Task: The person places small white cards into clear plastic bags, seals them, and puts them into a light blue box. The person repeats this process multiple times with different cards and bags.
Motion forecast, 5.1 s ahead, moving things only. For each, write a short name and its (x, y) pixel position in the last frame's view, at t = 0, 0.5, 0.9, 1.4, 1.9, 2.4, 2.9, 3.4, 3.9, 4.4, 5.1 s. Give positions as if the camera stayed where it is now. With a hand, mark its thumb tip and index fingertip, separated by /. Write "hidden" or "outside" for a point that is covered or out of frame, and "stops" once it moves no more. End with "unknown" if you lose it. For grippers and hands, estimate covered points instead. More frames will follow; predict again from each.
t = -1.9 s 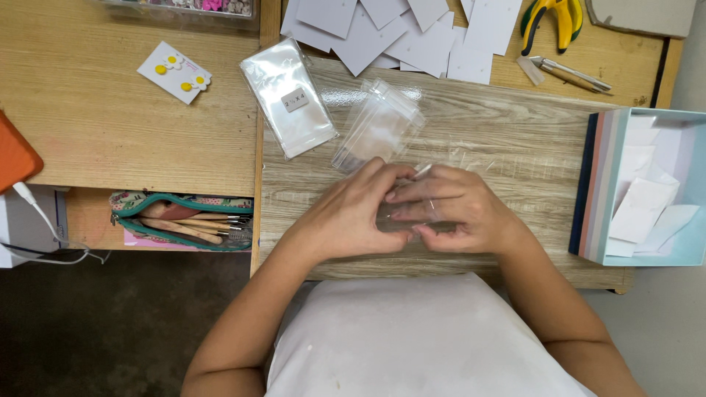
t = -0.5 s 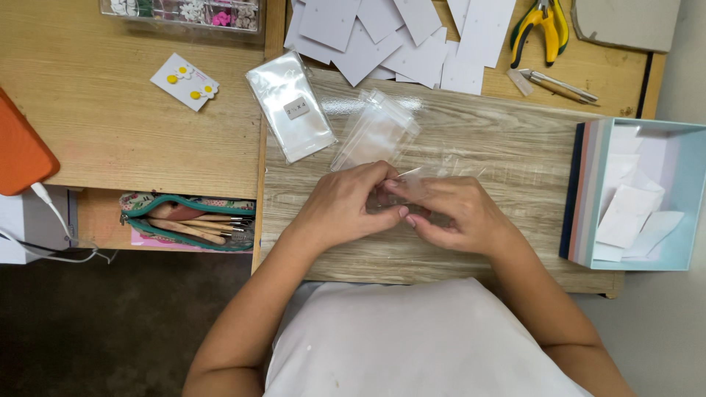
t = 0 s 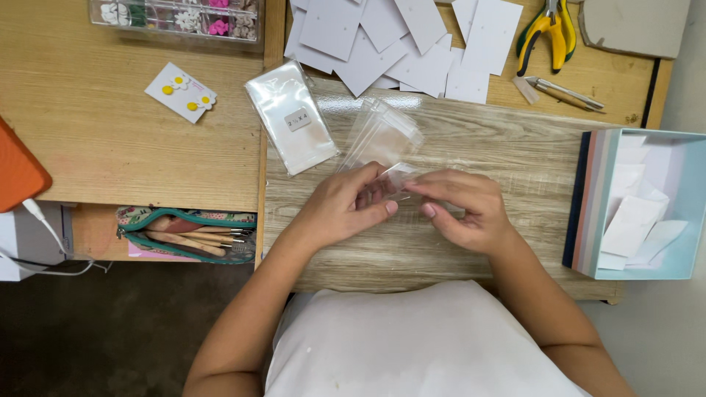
clear plastic bag: (386, 185) (371, 158) (382, 29) (394, 3) (397, 117) (375, 199) (362, 210) (363, 206) (356, 201) stops
small white card: (420, 21) (420, 21) (420, 21) (417, 2) (436, 86) (409, 187) (415, 203) (417, 199) (403, 204) (401, 208) (407, 213)
left hand: (393, 208)/(390, 189) (379, 180)/(372, 154) (393, 58)/(384, 35) (403, 27)/(393, 7) (394, 139)/(384, 105) (382, 220)/(368, 190) (363, 224)/(353, 193) (368, 219)/(355, 187) (358, 218)/(344, 186) (349, 221)/(333, 190) (355, 224)/(340, 194)
right hand: (420, 204)/(407, 187) (409, 166)/(398, 152) (416, 50)/(413, 16) (405, 21)/outside (422, 117)/(439, 73) (413, 220)/(416, 168) (407, 234)/(419, 171) (405, 232)/(421, 161) (408, 203)/(419, 161) (425, 201)/(370, 198) (416, 239)/(390, 187)

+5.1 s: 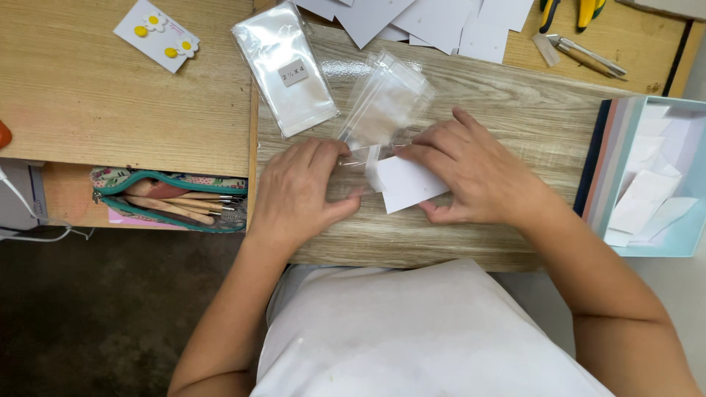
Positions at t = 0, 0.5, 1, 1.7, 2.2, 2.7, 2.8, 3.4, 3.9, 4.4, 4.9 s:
clear plastic bag: (355, 171) (368, 213) (384, 201) (406, 173) (417, 157) (405, 174) (401, 179) (402, 179) (399, 183) (387, 185) (410, 181)
small white card: (413, 181) (443, 168) (440, 150) (485, 136) (481, 135) (464, 150) (463, 153) (456, 165) (449, 169) (434, 173) (434, 163)
left hand: (357, 191)/(343, 157) (378, 200)/(393, 232) (388, 187)/(413, 219) (417, 162)/(423, 151) (420, 157)/(418, 161) (420, 161)/(417, 168) (419, 163)/(416, 169) (418, 171)/(412, 177) (416, 175)/(411, 181) (419, 178)/(407, 182) (416, 199)/(424, 122)
right hand: (421, 208)/(396, 152) (446, 194)/(434, 133) (440, 167)/(435, 121) (481, 156)/(495, 102) (475, 154)/(498, 103) (460, 168)/(468, 120) (459, 170)/(466, 122) (457, 181)/(449, 135) (450, 186)/(439, 142) (436, 190)/(449, 133) (433, 190)/(453, 123)

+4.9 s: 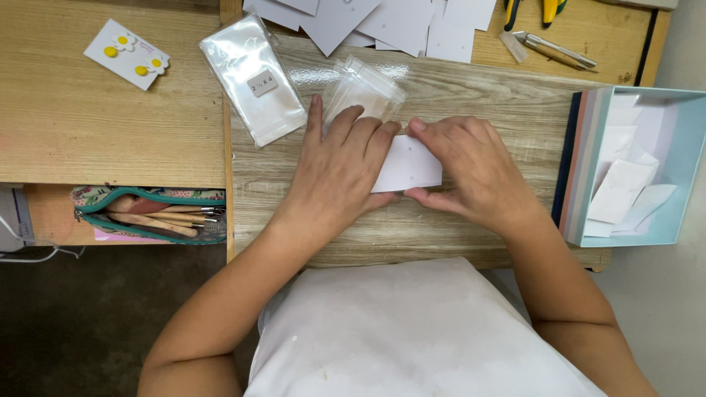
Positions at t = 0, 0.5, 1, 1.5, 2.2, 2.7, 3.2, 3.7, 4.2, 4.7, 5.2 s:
left hand: (392, 200)/(390, 123) (384, 194)/(392, 131) (387, 198)/(396, 135) (415, 181)/(380, 165) (401, 176)/(370, 167) (387, 178)/(375, 181) (393, 178)/(373, 167) (389, 175)/(377, 177) (390, 174)/(376, 181) (405, 195)/(395, 136) (387, 192)/(391, 141)
right hand: (404, 190)/(415, 123) (416, 165)/(408, 155) (411, 166)/(410, 157) (411, 161)/(410, 148) (404, 170)/(401, 167) (398, 172)/(403, 171) (406, 170)/(410, 169) (400, 172)/(406, 170) (403, 168)/(416, 171) (406, 168)/(408, 165) (406, 170)/(406, 161)

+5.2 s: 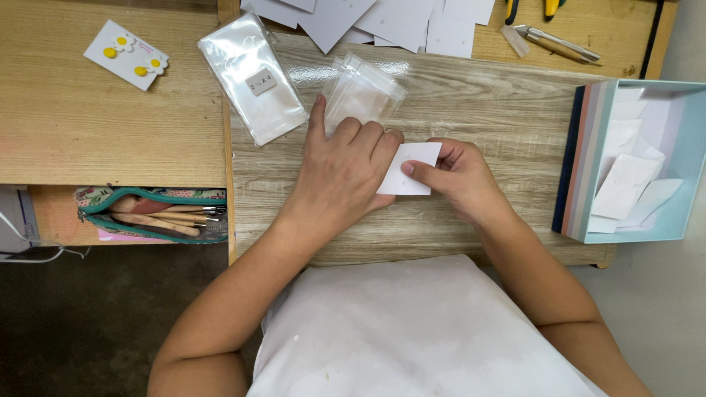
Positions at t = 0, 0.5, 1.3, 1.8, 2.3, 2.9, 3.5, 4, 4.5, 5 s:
clear plastic bag: (392, 174) (379, 164) (376, 169) (381, 166) (381, 162) (381, 163) (383, 162) (398, 176) (404, 176) (407, 175)
small white card: (405, 168) (394, 160) (388, 168) (389, 165) (388, 160) (388, 160) (388, 160) (403, 173) (405, 174) (400, 186)
left hand: (386, 190)/(389, 138) (384, 188)/(374, 129) (383, 195)/(374, 138) (386, 190)/(375, 139) (385, 186)/(372, 135) (386, 189)/(371, 135) (386, 185)/(375, 133) (384, 199)/(389, 151) (386, 198)/(392, 153) (389, 193)/(396, 151)
right hand: (406, 167)/(405, 158) (403, 202)/(407, 163) (403, 194)/(400, 168) (393, 189)/(401, 173) (412, 182)/(416, 152) (409, 186)/(416, 135) (411, 186)/(416, 134) (397, 173)/(400, 172) (395, 175)/(407, 172) (397, 171)/(409, 171)

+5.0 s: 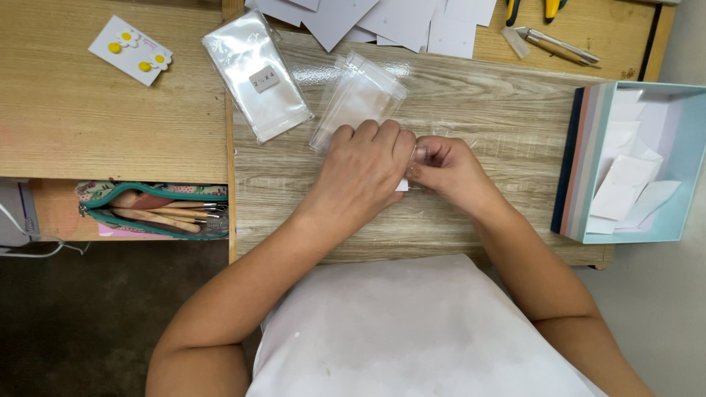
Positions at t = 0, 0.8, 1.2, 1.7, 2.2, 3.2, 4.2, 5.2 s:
clear plastic bag: (408, 172) (382, 163) (380, 162) (399, 168) (393, 170) (386, 194) (324, 162) (387, 176)
small white card: (402, 183) (344, 148) (340, 154) (395, 171) (392, 181) (386, 198) (324, 167) (387, 183)
thin translucent adhesive backing strip: hidden hidden hidden hidden (399, 122) (387, 149) (423, 144) hidden
left hand: (391, 190)/(398, 147) (411, 150)/(411, 144) (408, 150)/(416, 138) (416, 178)/(408, 141) (381, 153)/(372, 150) (386, 159)/(389, 146) (307, 124)/(307, 111) (375, 157)/(373, 136)
right hand: (398, 168)/(410, 169) (404, 163)/(410, 161) (401, 167)/(409, 159) (405, 173)/(407, 165) (411, 150)/(413, 147) (391, 147)/(388, 143) (432, 145)/(434, 144) (412, 148)/(415, 140)

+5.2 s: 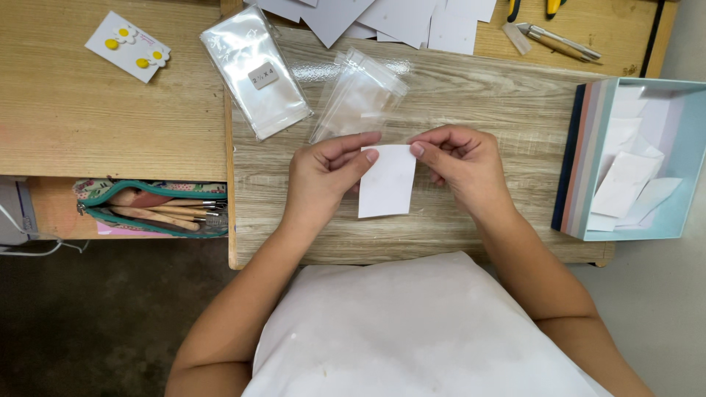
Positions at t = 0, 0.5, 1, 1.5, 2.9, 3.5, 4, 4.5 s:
clear plastic bag: (387, 174) (393, 180) (401, 183) (407, 194) (413, 211) (413, 207) (407, 206) (404, 200)
small white card: (387, 181) (393, 186) (401, 188) (407, 196) (413, 212) (413, 208) (407, 207) (404, 201)
left hand: (375, 155)/(373, 134) (372, 150)/(373, 141) (378, 151)/(377, 141) (379, 162)/(381, 159) (383, 175)/(391, 183) (382, 170)/(390, 177) (378, 166)/(387, 175) (385, 178)/(385, 176)
right hand: (413, 146)/(415, 137) (415, 144)/(418, 134) (423, 148)/(426, 136) (432, 156)/(436, 156) (440, 176)/(445, 185) (439, 171)/(440, 179) (436, 171)/(438, 178) (435, 173)/(436, 175)

